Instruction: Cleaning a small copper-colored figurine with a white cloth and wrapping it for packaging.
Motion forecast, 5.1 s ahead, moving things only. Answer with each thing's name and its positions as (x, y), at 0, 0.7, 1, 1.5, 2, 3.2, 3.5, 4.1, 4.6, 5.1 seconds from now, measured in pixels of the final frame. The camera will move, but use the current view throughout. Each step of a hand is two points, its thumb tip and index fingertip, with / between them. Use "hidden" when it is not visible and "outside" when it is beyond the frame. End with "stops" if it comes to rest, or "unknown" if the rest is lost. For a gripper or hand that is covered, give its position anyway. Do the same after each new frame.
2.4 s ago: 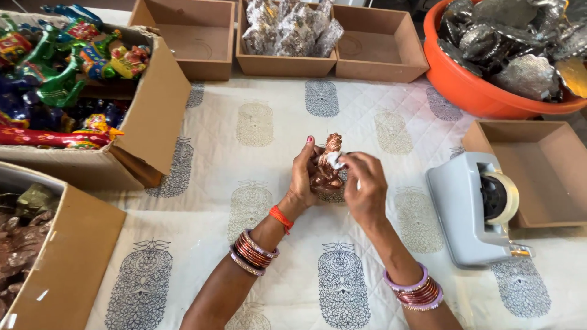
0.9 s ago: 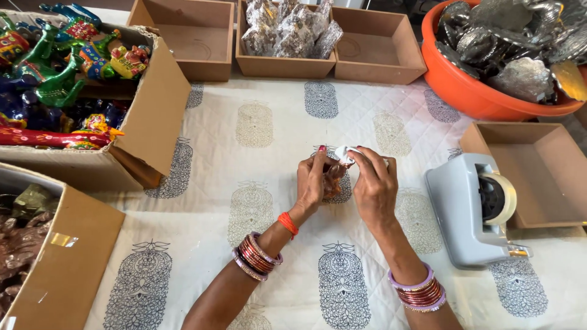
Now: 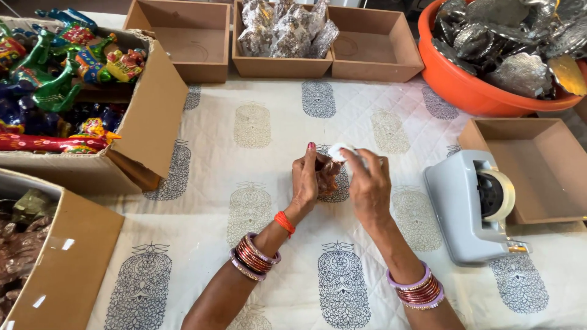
small copper-colored figurine: (327, 175) (330, 176) (321, 172) (314, 162) (321, 162) (323, 161) (321, 161) (322, 160) (312, 158) (310, 157)
small white cloth: (339, 152) (340, 147) (332, 156) (315, 166) (323, 165) (317, 170) (326, 170) (316, 173) (318, 170) (324, 172)
left hand: (309, 143)/(329, 165) (325, 151)/(332, 162) (316, 147)/(321, 153) (309, 142)/(322, 149) (315, 146)/(316, 155) (317, 147)/(319, 157) (316, 146)/(316, 157) (316, 145)/(315, 155) (307, 143)/(308, 151) (302, 140)/(304, 148)
right hand: (355, 163)/(345, 150) (350, 163)/(349, 145) (339, 171)/(337, 155) (332, 178)/(320, 167) (339, 174)/(330, 167) (322, 179)/(321, 171) (331, 173)/(331, 166) (320, 182)/(319, 175) (327, 178)/(327, 173) (339, 175)/(333, 167)

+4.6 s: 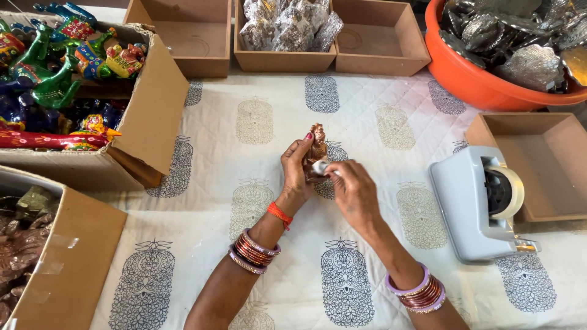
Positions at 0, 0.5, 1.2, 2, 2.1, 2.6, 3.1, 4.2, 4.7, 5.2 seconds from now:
small white cloth: (321, 167) (328, 168) (314, 178) (314, 178) (322, 172) (338, 172) (349, 170) (337, 172) (334, 165) (334, 166)
left hand: (310, 139)/(311, 147) (305, 136)/(307, 144) (301, 136)/(303, 146) (299, 137)/(302, 144) (298, 138)/(301, 144) (306, 139)/(307, 147) (326, 146)/(318, 143) (315, 139)/(321, 141) stops
right hand: (330, 175)/(330, 169) (342, 171)/(337, 164) (313, 186)/(315, 176) (311, 186)/(315, 179) (321, 179)/(322, 173) (332, 170)/(333, 165) (341, 169)/(339, 162) (336, 169)/(331, 166) stops

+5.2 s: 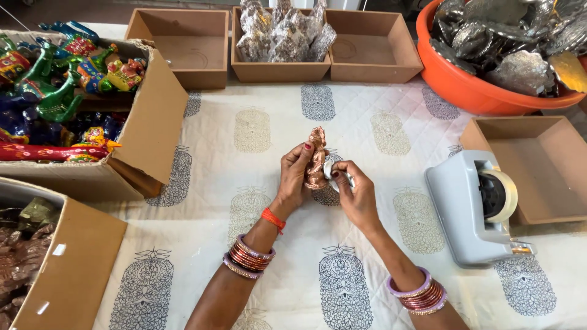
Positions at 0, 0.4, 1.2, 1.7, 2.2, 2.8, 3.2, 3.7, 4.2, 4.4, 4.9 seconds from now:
small white cloth: (330, 171) (330, 170) (314, 176) (316, 176) (318, 170) (336, 165) (338, 165) (334, 160) (337, 165) (316, 175) (326, 169)
left hand: (310, 144)/(320, 148) (307, 143)/(316, 152) (316, 146)/(332, 149) (305, 143)/(321, 137) (305, 143)/(321, 139) (315, 147)/(323, 137) (310, 144)/(323, 137) (308, 145)/(321, 141) (309, 147)/(326, 145) (312, 146)/(329, 147) (315, 154)/(332, 159)
right hand: (332, 175)/(329, 171) (334, 172)/(330, 170) (327, 184)/(321, 178) (328, 187)/(318, 178) (333, 176)/(328, 170) (339, 173)/(338, 166) (336, 175)/(334, 167) (340, 175)/(338, 167) (341, 174)/(339, 167) (331, 184)/(320, 174) (336, 179)/(327, 172)

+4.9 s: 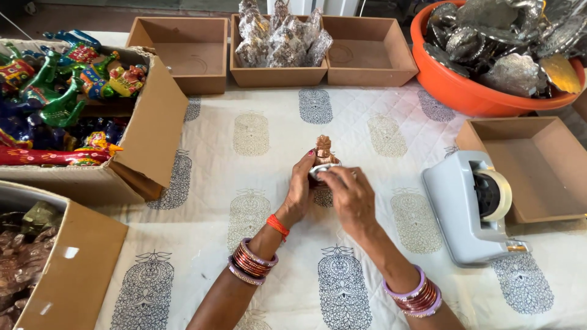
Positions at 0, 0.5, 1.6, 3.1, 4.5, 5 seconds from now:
small copper-colored figurine: (322, 161) (330, 172) (333, 175) (325, 162) (312, 162) (314, 161)
small white cloth: (321, 170) (331, 157) (336, 159) (319, 172) (312, 179) (313, 178)
left hand: (310, 155)/(327, 160) (321, 160)/(335, 156) (321, 159)/(334, 157) (309, 154)/(323, 149) (305, 150)/(308, 146) (307, 150)/(312, 149)
right hand: (331, 180)/(322, 173) (341, 169)/(336, 162) (347, 166)/(343, 156) (332, 183)/(319, 175) (324, 189)/(312, 184) (327, 182)/(317, 177)

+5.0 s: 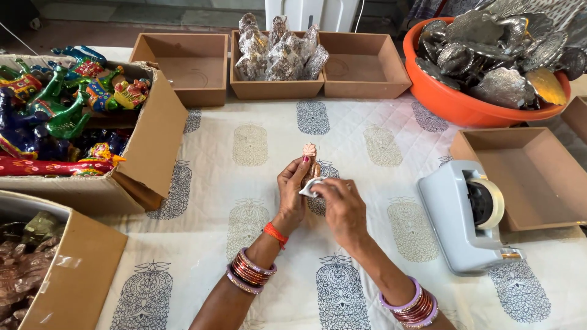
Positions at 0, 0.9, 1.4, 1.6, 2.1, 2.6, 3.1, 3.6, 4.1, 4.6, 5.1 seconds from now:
small copper-colored figurine: (313, 171) (310, 171) (310, 175) (311, 169) (308, 177) (303, 185) (318, 178) (312, 180) (310, 177) stops
small white cloth: (312, 187) (304, 188) (322, 177) (309, 185) (309, 187) (310, 187) (331, 181) (317, 181) (315, 182) (311, 187) (308, 189)
left hand: (305, 161)/(310, 159) (303, 160)/(312, 162) (303, 159)/(313, 160) (304, 159)/(313, 161) (309, 162)/(310, 168) (302, 161)/(310, 164) (316, 168)/(316, 169) (303, 163)/(311, 171) (296, 162)/(308, 172) (297, 160)/(310, 170) (290, 157)/(305, 167)
right hand: (325, 192)/(315, 186) (320, 194)/(309, 188) (330, 184)/(322, 178) (324, 195)/(309, 189) (323, 198)/(309, 191) (317, 195)/(314, 186) (330, 185)/(329, 178) (325, 190)/(321, 183) (324, 194)/(315, 189) (325, 201)/(310, 195) (318, 197)/(309, 195)

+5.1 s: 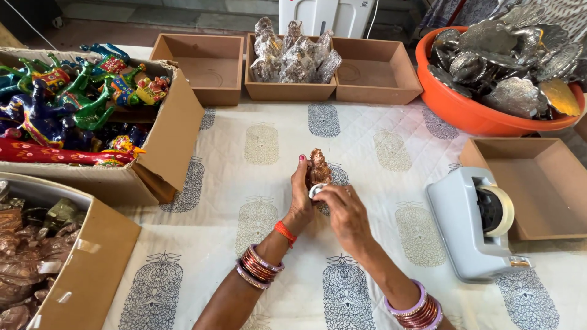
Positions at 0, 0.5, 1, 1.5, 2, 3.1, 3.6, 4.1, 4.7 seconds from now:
small copper-colored figurine: (319, 174) (310, 173) (328, 190) (330, 190) (328, 189) (327, 190) (326, 189) (327, 186) (320, 179)
small white cloth: (317, 190) (315, 191) (332, 181) (332, 185) (337, 177) (325, 172) (328, 161) (351, 178) (321, 175)
left hand: (301, 157)/(315, 168) (292, 156)/(311, 161) (322, 165)/(335, 175) (324, 166)/(338, 179) (322, 167)/(336, 172) (306, 161)/(332, 178) (300, 158)/(330, 170) (304, 153)/(328, 170) (309, 154)/(323, 165)
right hand: (327, 198)/(318, 195) (329, 196)/(318, 193) (338, 191)/(332, 184) (342, 194)/(337, 188) (343, 188)/(341, 180) (342, 185)/(331, 176) (346, 164)/(336, 158) (349, 177)/(345, 169) (331, 183)/(328, 176)

